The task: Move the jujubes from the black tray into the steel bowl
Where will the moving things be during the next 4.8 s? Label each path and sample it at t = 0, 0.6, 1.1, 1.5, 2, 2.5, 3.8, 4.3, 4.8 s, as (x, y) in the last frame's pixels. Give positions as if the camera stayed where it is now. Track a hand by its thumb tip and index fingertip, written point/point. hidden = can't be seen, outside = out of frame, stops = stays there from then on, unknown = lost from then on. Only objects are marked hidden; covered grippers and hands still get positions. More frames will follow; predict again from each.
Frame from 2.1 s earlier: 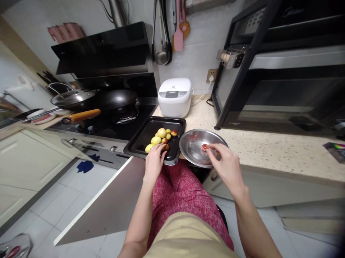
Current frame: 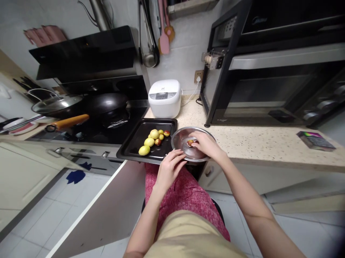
red and yellow jujube: (158, 142) (159, 142) (161, 142) (167, 141) (190, 142) (196, 142) stops
small yellow-green jujube: (161, 137) (161, 137) (161, 137) (161, 137) (161, 137) hidden (185, 140) (197, 150) (200, 151)
left hand: (186, 162)/(188, 156) (160, 146)/(162, 140) (159, 147)/(162, 140) (165, 145)/(167, 139) (184, 147)/(185, 143) (179, 133)/(180, 131) (185, 144)/(185, 139) (194, 154)/(198, 148) (195, 151)/(196, 147)
right hand: (194, 143)/(189, 139) (209, 159)/(203, 157) (211, 160)/(207, 158) (202, 164)/(200, 160) stops

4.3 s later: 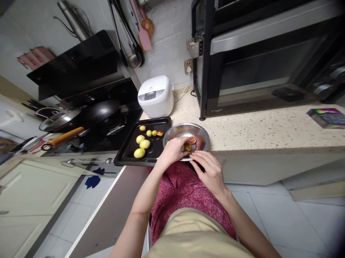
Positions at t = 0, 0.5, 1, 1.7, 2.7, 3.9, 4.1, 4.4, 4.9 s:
red jujube with yellow patch: (160, 133) (160, 133) (160, 133) (160, 134) (182, 148) stops
small yellow-green jujube: (154, 133) (154, 133) (154, 133) (154, 133) (154, 133) hidden hidden (172, 138) (184, 144)
left hand: (188, 152)/(191, 145) (187, 149)/(188, 145) (157, 138)/(163, 132) (161, 136)/(164, 132) (182, 152)/(185, 146) (156, 138)/(161, 137) (157, 139)/(161, 134) (174, 142)/(179, 136) (184, 147)/(188, 141)

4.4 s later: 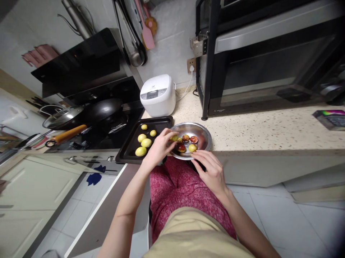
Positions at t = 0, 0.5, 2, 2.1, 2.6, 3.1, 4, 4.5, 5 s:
small yellow-green jujube: (174, 138) (185, 143) stops
small yellow speckled jujube: (153, 133) (153, 133) (155, 132) (156, 131) (185, 151) (188, 148) (194, 145) stops
left hand: (175, 141)/(181, 135) (186, 146)/(189, 141) (155, 135)/(158, 131) (157, 133)/(159, 128) (188, 156)/(191, 145) (187, 160)/(187, 151) (187, 161)/(190, 158) (188, 161)/(190, 158) (150, 135)/(153, 131)
right hand: (194, 161)/(190, 156) (195, 161)/(190, 157) (195, 161)/(190, 156) (195, 161)/(190, 156) (191, 156)/(188, 149) (190, 150)/(185, 145) (192, 148)/(187, 148) (189, 154)/(184, 151) (193, 160)/(188, 153)

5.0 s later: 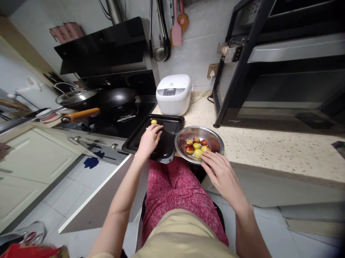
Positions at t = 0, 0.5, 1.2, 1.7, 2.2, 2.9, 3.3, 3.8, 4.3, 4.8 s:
small yellow jujube: (154, 122) (156, 122) (190, 147) (191, 152) stops
large yellow-green jujube: (149, 145) (149, 145) (149, 145) (149, 145) (149, 145) (149, 145) (149, 145) (149, 146) (171, 154) (190, 163)
left hand: (161, 132)/(165, 127) (156, 125)/(159, 123) (192, 154)/(193, 145) (193, 161)/(196, 151) (191, 158)/(194, 145) (189, 154)/(194, 142) (162, 142)/(163, 135) (153, 148)/(150, 142) (179, 160)/(173, 146) (196, 172)/(191, 155)
right hand: (203, 165)/(198, 156) (209, 165)/(204, 157) (204, 165)/(200, 157) (205, 164)/(200, 157) (204, 164)/(199, 157) (200, 165)/(196, 157) (200, 167)/(198, 158) (201, 167)/(198, 159) (194, 168)/(191, 156) (192, 169)/(190, 157)

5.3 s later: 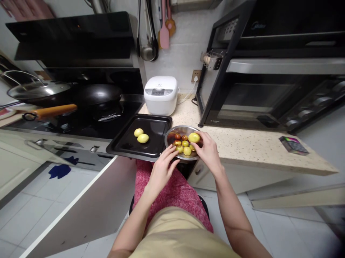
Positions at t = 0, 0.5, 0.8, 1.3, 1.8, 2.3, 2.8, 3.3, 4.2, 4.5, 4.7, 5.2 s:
large yellow-green jujube: (143, 138) (143, 138) (143, 138) (143, 138) (143, 138) (145, 137) (148, 133) (178, 134) stops
left hand: (178, 161)/(181, 151) (178, 161)/(182, 152) (178, 161)/(182, 151) (178, 161)/(182, 151) (172, 156)/(175, 145) (144, 142)/(148, 134) (151, 136)/(151, 129) (182, 136)/(182, 130) (182, 139)/(182, 129) (182, 139)/(182, 128) (174, 135)/(174, 125) (139, 136)/(140, 129)
right hand: (193, 141)/(193, 133) (192, 141)/(187, 130) (191, 140)/(187, 130) (190, 140)/(186, 129) (192, 145)/(191, 135) (190, 155)/(188, 146) (190, 156)/(188, 149) (193, 150)/(190, 143) (190, 142)/(186, 133) (190, 142)/(186, 132) (191, 143)/(187, 134) (199, 148)/(194, 141)

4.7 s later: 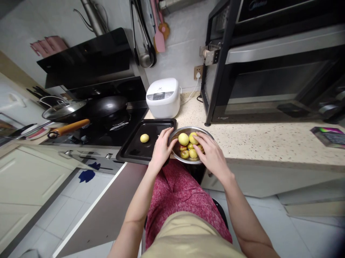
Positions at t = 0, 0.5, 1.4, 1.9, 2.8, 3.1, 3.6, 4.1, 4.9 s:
large pale yellow jujube: (144, 138) (144, 138) (191, 147) stops
left hand: (177, 139)/(176, 128) (145, 142)/(145, 135) (194, 153)/(191, 143) (193, 152)/(189, 145) (188, 153)/(188, 147) (177, 158)/(179, 153) (171, 166)/(174, 162) (171, 170)/(174, 165) (170, 174)/(170, 156)
right hand: (195, 145)/(190, 136) (203, 151)/(197, 143) (200, 152)/(196, 146) (196, 150)/(193, 144) (199, 151)/(195, 146) (205, 156)/(198, 153) (209, 164)/(203, 161) (208, 168)/(202, 164) (205, 148)/(204, 146)

